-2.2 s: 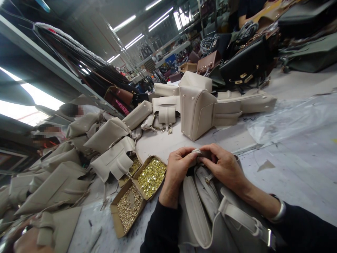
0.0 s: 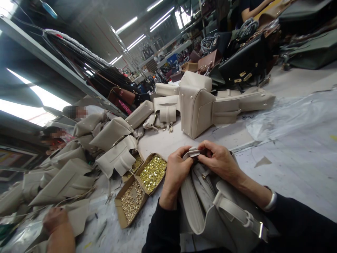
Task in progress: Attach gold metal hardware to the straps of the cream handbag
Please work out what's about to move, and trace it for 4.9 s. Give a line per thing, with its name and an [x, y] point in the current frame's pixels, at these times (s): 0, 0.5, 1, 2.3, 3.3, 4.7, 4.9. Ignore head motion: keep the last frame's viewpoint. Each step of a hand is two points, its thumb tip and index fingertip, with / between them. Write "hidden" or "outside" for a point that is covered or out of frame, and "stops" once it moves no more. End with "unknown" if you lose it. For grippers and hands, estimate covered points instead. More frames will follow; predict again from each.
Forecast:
cream handbag with buckle strap: [220, 209] [219, 209] [219, 208] [211, 201] [214, 197] stops
left hand: [194, 158]/[195, 148] [192, 158]/[194, 151] [190, 157]/[192, 152] [189, 161]/[194, 156] [190, 157]/[193, 155] [192, 156]/[192, 156] [192, 156]/[191, 156]
right hand: [200, 156]/[199, 154] [199, 155]/[197, 154] [196, 152]/[194, 152] [193, 155]/[195, 154] [193, 155]/[195, 149] [198, 155]/[197, 156] [198, 154]/[198, 158]

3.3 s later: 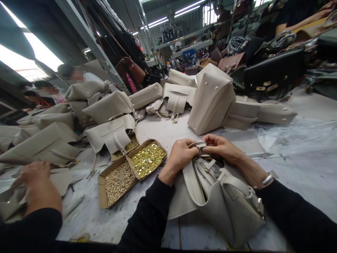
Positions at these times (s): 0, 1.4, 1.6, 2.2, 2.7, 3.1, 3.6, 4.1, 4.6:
right hand: [203, 149]/[204, 143] [205, 150]/[202, 152] [205, 149]/[204, 154] [203, 150]/[198, 143] [203, 150]/[198, 144] [202, 150]/[199, 143] [203, 150]/[198, 145] stops

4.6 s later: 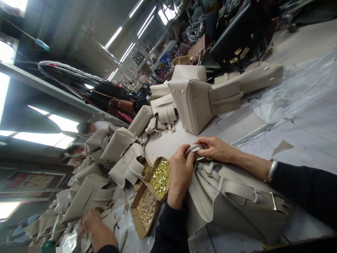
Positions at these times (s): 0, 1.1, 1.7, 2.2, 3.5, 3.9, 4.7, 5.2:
cream handbag with buckle strap: [233, 202] [223, 190] [220, 189] [221, 192] [237, 215] [238, 215] [235, 216] [232, 213]
right hand: [200, 154]/[194, 150] [194, 155]/[194, 149] [193, 152]/[195, 149] [193, 153]/[193, 148] [197, 164]/[189, 160] [196, 164]/[190, 160] [195, 161]/[190, 159] [193, 162]/[190, 161]

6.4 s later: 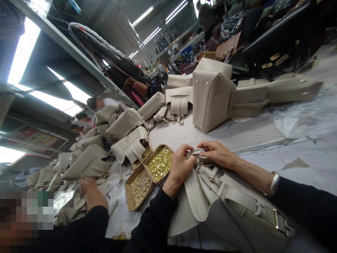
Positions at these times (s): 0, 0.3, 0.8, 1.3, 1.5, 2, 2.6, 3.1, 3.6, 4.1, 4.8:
cream handbag with buckle strap: [224, 209] [221, 208] [223, 211] [219, 208] [221, 209] [222, 205] [222, 201] [219, 199] [219, 196] [219, 198] [220, 200]
right hand: [198, 156]/[196, 153] [197, 157]/[196, 153] [201, 157]/[196, 154] [200, 157]/[195, 153] [200, 158]/[196, 156] [198, 158]/[197, 154] [196, 158]/[197, 154] [191, 155]/[196, 156] [196, 160]/[197, 156] [201, 162]/[198, 156] [200, 160]/[198, 156]

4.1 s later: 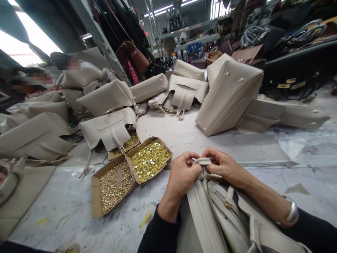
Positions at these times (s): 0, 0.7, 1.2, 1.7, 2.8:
cream handbag with buckle strap: [231, 221] [231, 225] [231, 228] [229, 234] [228, 237]
left hand: [200, 167]/[201, 160] [202, 169]/[200, 160] [201, 167]/[199, 158] [208, 173]/[202, 162] unknown
right hand: [209, 170]/[204, 162] [207, 168]/[205, 163] [208, 168]/[204, 163] [208, 167]/[206, 162] [207, 163]/[207, 162]

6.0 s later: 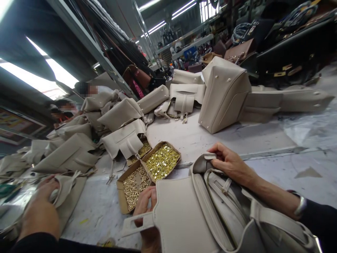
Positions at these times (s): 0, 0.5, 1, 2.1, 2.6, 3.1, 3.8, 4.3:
cream handbag with buckle strap: [219, 214] [171, 195] [163, 204] [190, 190] [206, 203] [230, 222] [245, 227] [242, 233]
metal hand tool with white wrapped handle: hidden hidden hidden hidden hidden hidden [201, 218] [192, 224]
right hand: [213, 162]/[210, 156] [126, 232]/[120, 220] [121, 248]/[134, 200] [88, 227]/[73, 239] unknown

